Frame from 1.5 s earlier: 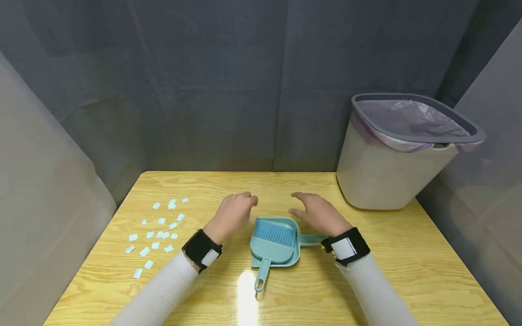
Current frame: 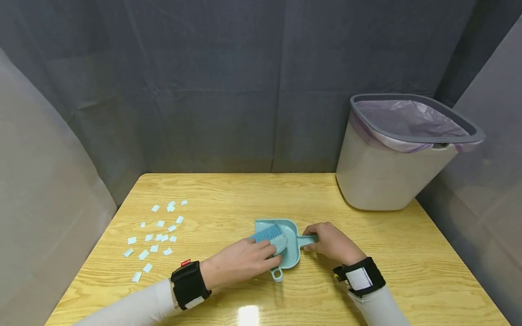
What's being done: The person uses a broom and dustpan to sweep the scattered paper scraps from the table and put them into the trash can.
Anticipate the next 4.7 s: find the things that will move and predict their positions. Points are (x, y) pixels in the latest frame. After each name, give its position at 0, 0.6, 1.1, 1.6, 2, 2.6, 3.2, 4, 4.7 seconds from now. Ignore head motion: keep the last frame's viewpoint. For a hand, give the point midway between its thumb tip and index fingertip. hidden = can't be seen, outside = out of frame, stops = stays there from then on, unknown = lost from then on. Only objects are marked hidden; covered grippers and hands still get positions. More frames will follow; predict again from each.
small teal hand broom: (273, 242) (253, 239) (211, 232) (143, 233) (115, 248) (129, 249) (157, 243) (186, 241) (206, 241)
teal dustpan: (286, 244) (278, 244) stops
bunch of light blue paper scraps: (151, 250) (151, 250) (151, 250) (151, 250) (151, 250) (153, 247) (170, 242) (197, 240) (217, 240)
left hand: (273, 263) (255, 244) (219, 225) (152, 216) (125, 226) (139, 228) (168, 223) (195, 223) (216, 225)

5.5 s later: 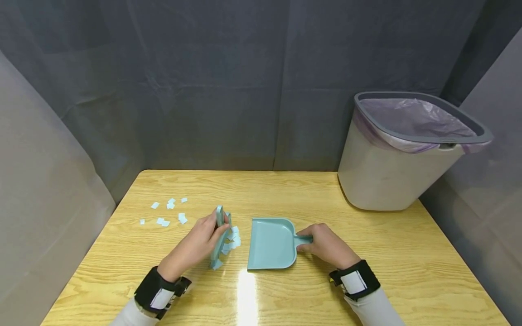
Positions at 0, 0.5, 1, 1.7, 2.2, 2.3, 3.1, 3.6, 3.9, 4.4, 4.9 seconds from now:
small teal hand broom: (220, 239) (219, 200) (236, 223) (232, 236) (216, 246) (218, 249) (217, 238) (223, 243) (233, 246) (245, 246) (251, 246)
bunch of light blue paper scraps: (232, 242) (235, 242) (235, 242) (235, 246) (236, 246) (236, 246) (236, 246) (236, 246) (239, 248) (251, 248) (260, 248)
left hand: (231, 223) (225, 210) (236, 229) (233, 240) (225, 235) (227, 236) (230, 224) (237, 230) (246, 232) (256, 234) (262, 233)

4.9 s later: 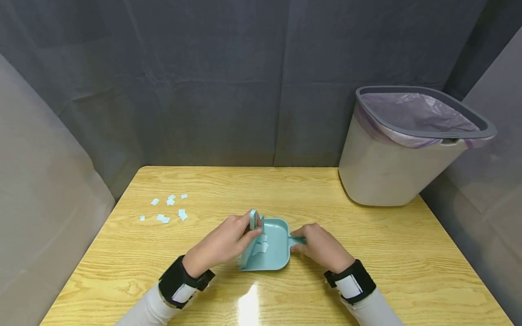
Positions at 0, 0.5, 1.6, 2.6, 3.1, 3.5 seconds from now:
small teal hand broom: (252, 243) (231, 228) (252, 240) (230, 237) stops
teal dustpan: (270, 244) (267, 244) (267, 246) (288, 207) (295, 175) (325, 139)
bunch of light blue paper scraps: (261, 244) (260, 244) (263, 245) (284, 208) (291, 177) (319, 141)
left hand: (263, 229) (242, 217) (260, 226) (239, 224) (244, 226) (244, 226)
right hand: (291, 243) (290, 243) (287, 243) (313, 210) (325, 179) (357, 149)

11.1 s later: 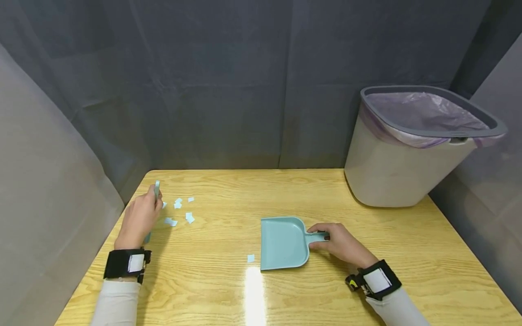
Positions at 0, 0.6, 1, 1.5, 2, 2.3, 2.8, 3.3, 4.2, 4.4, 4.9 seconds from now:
small teal hand broom: (156, 204) (163, 219) (172, 222) (188, 228) (202, 235) (206, 238) (205, 238) (203, 223) (218, 231) (221, 233) (230, 242)
bunch of light blue paper scraps: (172, 220) (174, 221) (185, 220) (199, 226) (213, 236) (217, 240) (220, 240) (222, 238) (226, 241) (228, 244) (237, 253)
left hand: (164, 195) (173, 201) (183, 203) (200, 210) (216, 219) (221, 222) (217, 221) (210, 208) (228, 221) (231, 225) (239, 233)

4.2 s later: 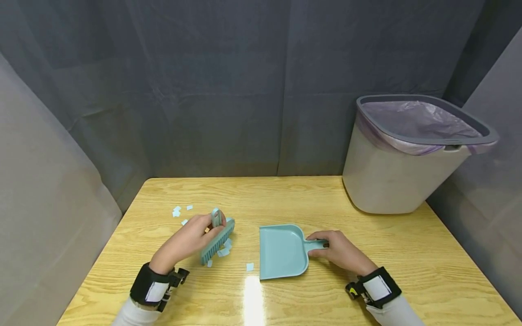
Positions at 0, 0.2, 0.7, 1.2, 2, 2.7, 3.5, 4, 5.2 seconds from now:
small teal hand broom: (217, 238) (220, 240) (228, 249) (225, 243) (220, 259) (233, 251) (228, 242) (225, 248) (252, 252)
bunch of light blue paper scraps: (225, 248) (227, 251) (236, 261) (237, 262) (237, 262) (243, 259) (246, 260) (246, 260) (261, 264)
left hand: (227, 227) (230, 231) (238, 240) (233, 233) (234, 244) (241, 239) (237, 228) (238, 234) (258, 240)

